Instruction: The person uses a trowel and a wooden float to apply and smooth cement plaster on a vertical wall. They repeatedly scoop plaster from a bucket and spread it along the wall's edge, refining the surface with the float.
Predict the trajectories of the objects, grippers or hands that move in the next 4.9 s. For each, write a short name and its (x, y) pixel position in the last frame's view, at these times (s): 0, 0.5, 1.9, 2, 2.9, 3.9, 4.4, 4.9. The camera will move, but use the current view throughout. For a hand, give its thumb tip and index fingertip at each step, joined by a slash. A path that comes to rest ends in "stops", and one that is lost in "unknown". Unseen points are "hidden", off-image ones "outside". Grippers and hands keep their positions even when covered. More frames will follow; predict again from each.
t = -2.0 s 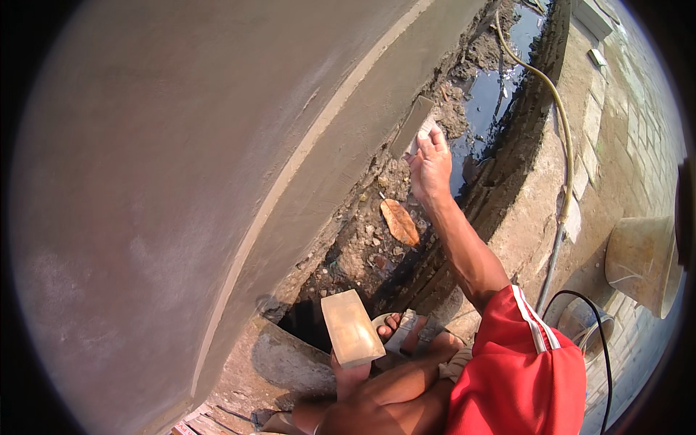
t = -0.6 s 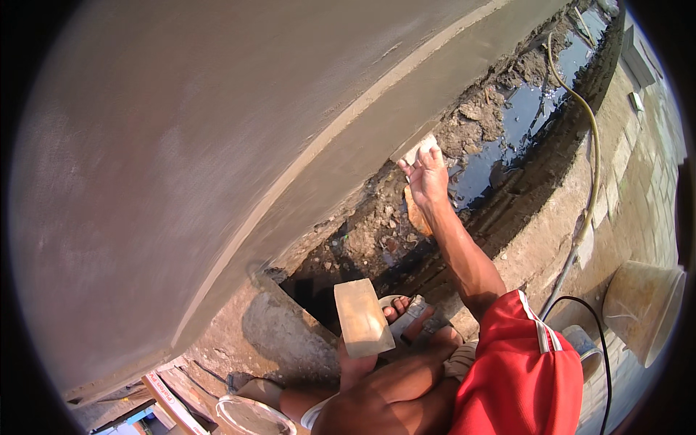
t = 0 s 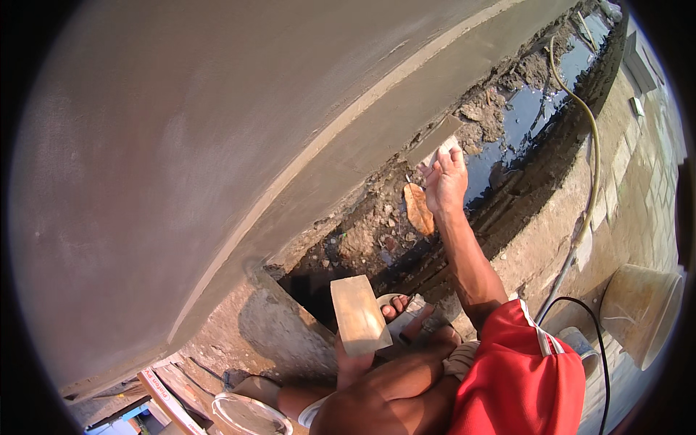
small plastering trowel with block handle: (436, 142) (313, 194) (403, 145) (388, 148) (349, 178) (251, 258) (358, 188) (238, 261)
rectangular wooden float: (360, 314) (363, 317) hidden hidden (358, 330) stops
right hand: (442, 149)/(443, 138) (342, 200)/(339, 173) (409, 149)/(410, 140) (391, 153)/(394, 140) (355, 185)/(360, 176) (273, 267)/(264, 241) (361, 193)/(364, 185) (253, 280)/(247, 249)

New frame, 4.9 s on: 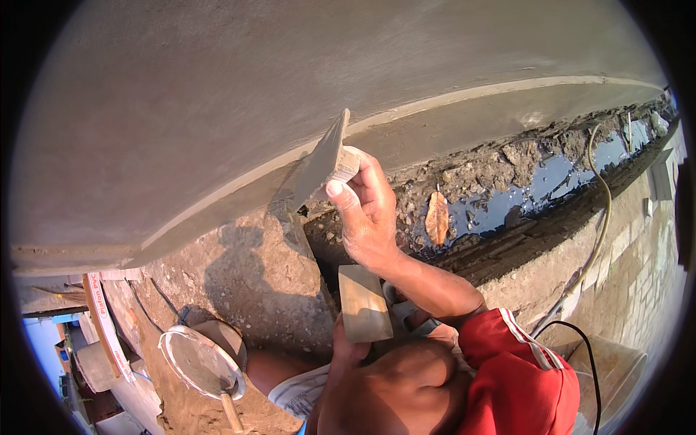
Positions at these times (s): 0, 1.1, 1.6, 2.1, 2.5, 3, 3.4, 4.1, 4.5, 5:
small plastering trowel with block handle: (327, 160) (386, 196) (387, 228) (356, 280) (382, 247) (353, 267) (388, 272) (384, 183) (380, 173) (400, 177)
rectangular wooden float: (364, 303) (359, 303) (340, 289) (338, 283) (310, 293) (312, 288) (313, 281) (314, 286) stops
left hand: (352, 312)/(361, 301) (343, 315)/(353, 300) (324, 306)/(336, 285) (329, 289)/(339, 266) (294, 309)/(307, 286) (298, 298)/(307, 275) (298, 296)/(308, 277) (299, 298)/(308, 281) stops
right hand: (338, 184)/(340, 154) (400, 204)/(385, 183) (403, 238)/(393, 205) (383, 287)/(367, 289) (394, 252)/(376, 230) (358, 255)/(345, 247) (401, 262)/(378, 255) (386, 188)/(389, 179) (382, 185)/(390, 167) (402, 181)/(406, 173)

